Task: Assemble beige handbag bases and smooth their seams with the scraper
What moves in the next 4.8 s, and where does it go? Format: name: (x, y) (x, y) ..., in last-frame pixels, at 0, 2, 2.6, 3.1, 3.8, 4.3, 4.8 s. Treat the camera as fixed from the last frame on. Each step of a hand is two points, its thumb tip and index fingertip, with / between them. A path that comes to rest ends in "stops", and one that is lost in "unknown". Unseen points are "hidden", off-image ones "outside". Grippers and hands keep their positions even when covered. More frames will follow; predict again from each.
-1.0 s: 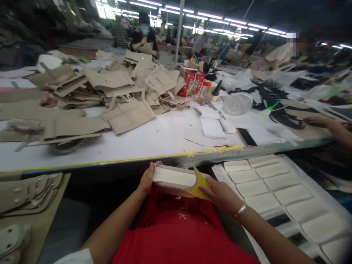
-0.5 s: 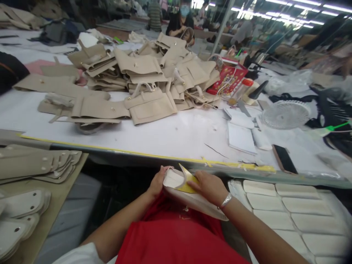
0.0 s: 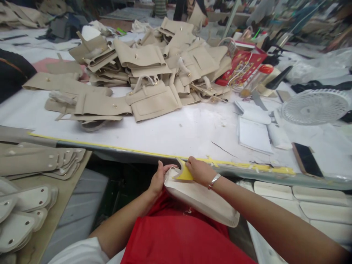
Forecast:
yellow plastic scraper: (184, 172) hidden (208, 230) (169, 212) (168, 204) (165, 208) (178, 212)
beige handbag body with white bottom insert: (198, 197) hidden (198, 194) (202, 199) (206, 199) (207, 198) (206, 201)

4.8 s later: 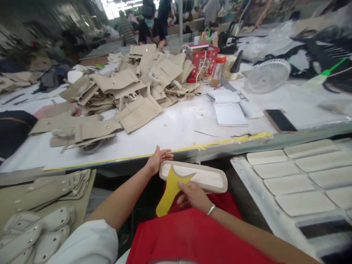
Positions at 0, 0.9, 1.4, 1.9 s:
yellow plastic scraper: (171, 189) (175, 148) (172, 137) (171, 129)
beige handbag body with white bottom insert: (195, 177) (187, 176) (180, 173) (186, 176)
left hand: (161, 148)/(171, 155) (158, 169)/(162, 161) (158, 168)/(163, 162) (161, 170)/(161, 162)
right hand: (177, 180)/(175, 188) (167, 150)/(170, 152) unknown

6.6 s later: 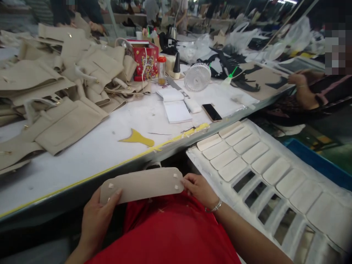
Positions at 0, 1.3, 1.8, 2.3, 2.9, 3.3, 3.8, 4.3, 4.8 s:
beige handbag body with white bottom insert: (151, 201) hidden hidden hidden (146, 197) (143, 196) (143, 197) (143, 198) hidden
right hand: (181, 180)/(183, 187) (180, 176)/(183, 182) (179, 176)/(184, 182) (179, 175)/(184, 182) (173, 175)/(180, 183) (172, 175)/(180, 183) (171, 175)/(179, 183) (171, 175)/(180, 183) (112, 197)/(115, 173)

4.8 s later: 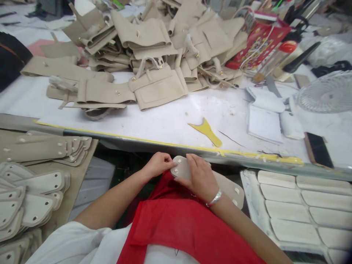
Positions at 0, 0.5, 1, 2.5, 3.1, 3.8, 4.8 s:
left hand: (177, 164)/(170, 167) (176, 164)/(171, 167) (175, 165)/(170, 167) (195, 193)/(202, 169) (223, 206)/(231, 181) (240, 213)/(246, 190) (213, 192)/(217, 180)
right hand: (179, 177)/(188, 157) (174, 173)/(181, 159) (174, 175)/(181, 158) (214, 201)/(217, 176) (242, 204)/(241, 186) (246, 202)/(240, 188) (246, 201)/(248, 188)

